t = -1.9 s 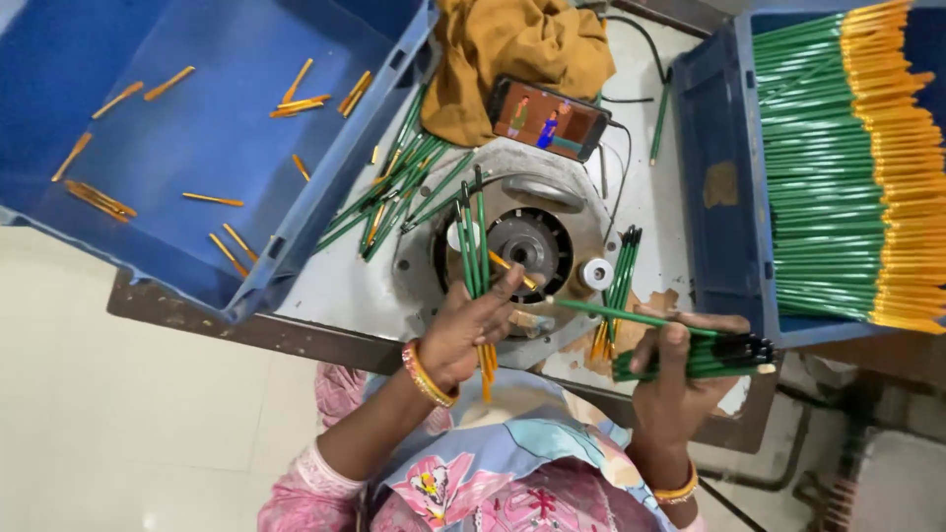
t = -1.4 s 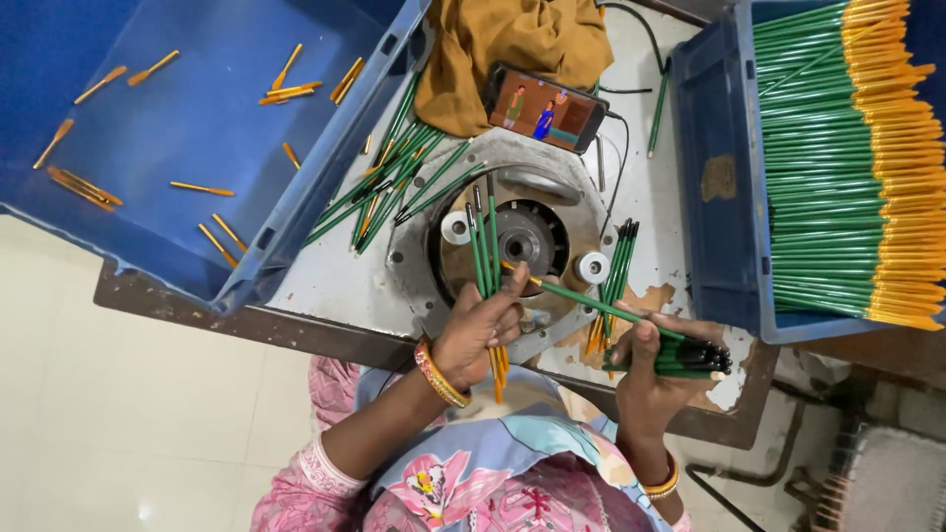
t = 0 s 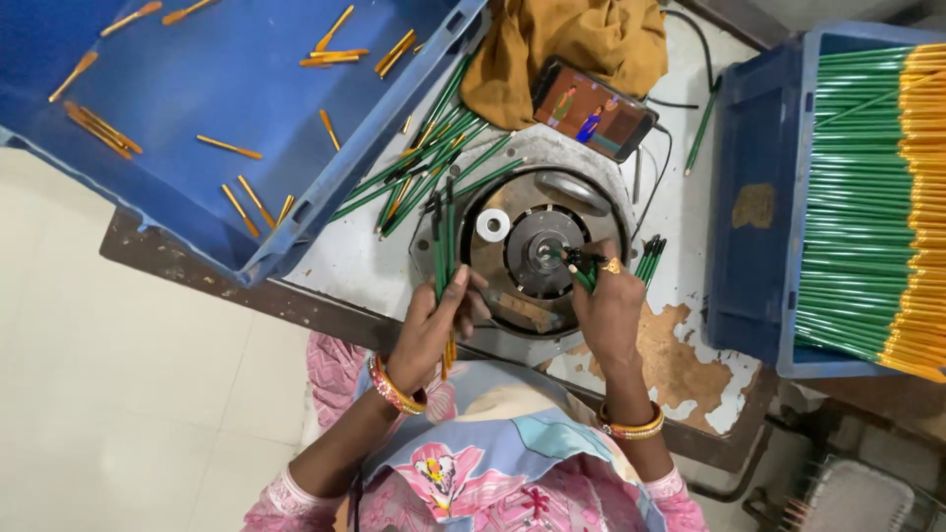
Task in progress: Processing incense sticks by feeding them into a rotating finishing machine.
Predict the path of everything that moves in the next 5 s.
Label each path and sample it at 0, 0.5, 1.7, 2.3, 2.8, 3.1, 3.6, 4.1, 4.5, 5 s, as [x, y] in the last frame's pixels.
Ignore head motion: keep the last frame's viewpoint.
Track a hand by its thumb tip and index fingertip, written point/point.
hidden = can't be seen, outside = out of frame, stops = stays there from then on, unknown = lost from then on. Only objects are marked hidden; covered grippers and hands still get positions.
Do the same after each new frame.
bunch of green brushes with gold tips: [445, 269] [509, 284] [515, 264] [527, 265] [580, 260] [538, 197] [422, 243] [490, 275] outside [345, 6]
bunch of green sticks with black ends: [582, 266] [610, 320] [684, 338] [687, 342] [670, 342] [567, 265] [571, 274] [588, 289] [571, 361] [603, 363]
gold brush tip: [334, 28] [334, 28] hidden [547, 297] hidden hidden hidden hidden hidden hidden
gold brush tip: [330, 61] [330, 61] [330, 61] [330, 61] [330, 61] [330, 61] [330, 61] [330, 61] [351, 47] [432, 161]
single green stick: hidden hidden [638, 315] [631, 310] [640, 310] [602, 289] [557, 263] [545, 301] hidden hidden
left hand: [460, 273]/[482, 289] [528, 326]/[531, 323] [539, 307]/[542, 296] [548, 306]/[548, 292] [566, 284]/[570, 245] [544, 236]/[536, 202] [460, 257]/[459, 261] [493, 282]/[513, 296] [347, 37]/[322, 3] [333, 28]/[323, 10]
right hand: [577, 267]/[591, 249] [575, 310]/[595, 277] [676, 307]/[668, 303] [660, 313]/[658, 314] [636, 311]/[646, 311] [578, 289]/[586, 250] [571, 281]/[579, 256] [560, 290]/[565, 281] [560, 339]/[545, 337] [591, 333]/[586, 323]

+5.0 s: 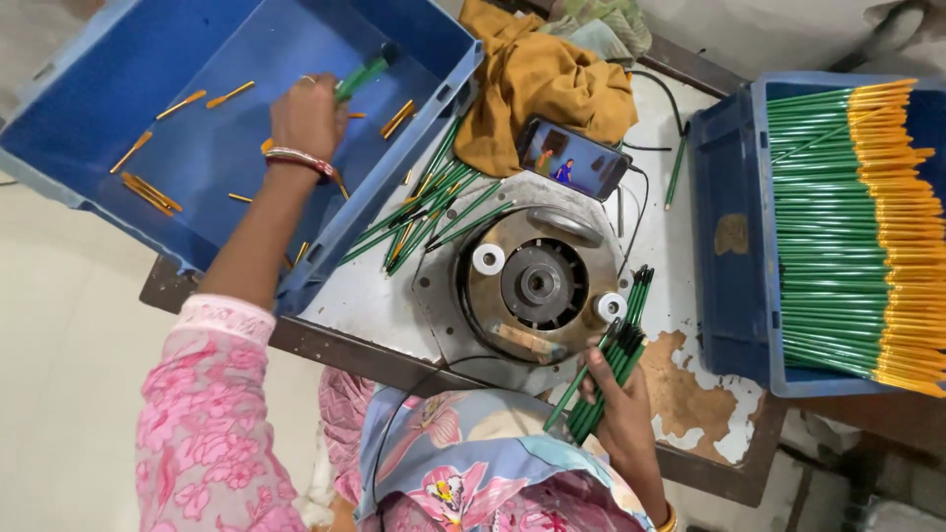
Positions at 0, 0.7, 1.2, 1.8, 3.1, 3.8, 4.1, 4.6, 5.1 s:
bunch of green brushes with gold tips: [352, 84] [527, 302] [526, 301] [557, 310] [445, 306] [338, 71] [346, 87] [462, 282] [515, 317]
bunch of green sticks with black ends: [606, 384] [697, 367] [694, 367] [677, 371] [637, 317] [585, 377] [588, 378] [636, 360] [706, 384]
gold brush tip: [433, 208] [542, 338] [544, 333] hidden [516, 376] hidden hidden hidden hidden
gold brush tip: [352, 110] [352, 110] [352, 110] [352, 110] [352, 110] [352, 110] [409, 177] [499, 284] [546, 308]
single green stick: [576, 381] [641, 340] [638, 339] [630, 343] [592, 319] hidden hidden hidden hidden
single green stick: hidden hidden hidden hidden hidden hidden hidden [608, 378] [649, 341]
left hand: [342, 102]/[333, 89] [552, 349]/[549, 335] [551, 341]/[546, 327] [552, 333]/[555, 317] [458, 307]/[483, 317] [319, 73]/[324, 65] [341, 85]/[337, 86] [501, 292]/[507, 286] [544, 306]/[546, 327]
right hand: [592, 355]/[587, 347] [676, 342]/[676, 336] [665, 340]/[675, 341] [639, 348]/[651, 342] [595, 308]/[596, 307] [577, 360]/[561, 354] [582, 356]/[574, 347] [649, 325]/[629, 338] [689, 355]/[685, 348]

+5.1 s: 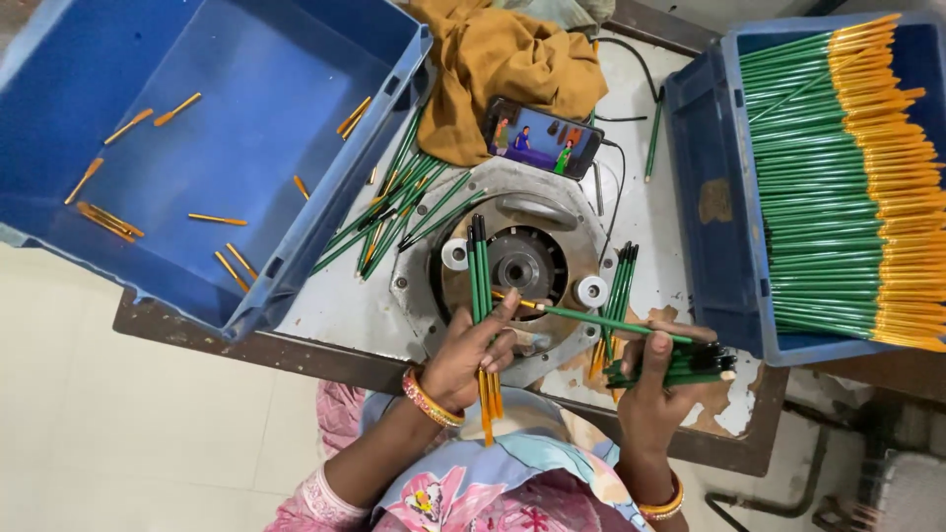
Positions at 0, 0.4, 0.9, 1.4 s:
bunch of green brushes with gold tips: [483, 313] [505, 318] [411, 315] [423, 320]
bunch of green sticks with black ends: [680, 365] [631, 388] [549, 281] [555, 279]
single green stick: [621, 325] [591, 340] [537, 271] [538, 271]
left hand: [512, 299]/[516, 320] [527, 294]/[532, 310] [431, 298]/[440, 292] [430, 295]/[453, 294]
right hand: [661, 337]/[658, 329] [598, 347]/[608, 341] [555, 300]/[548, 267] [554, 282]/[557, 262]

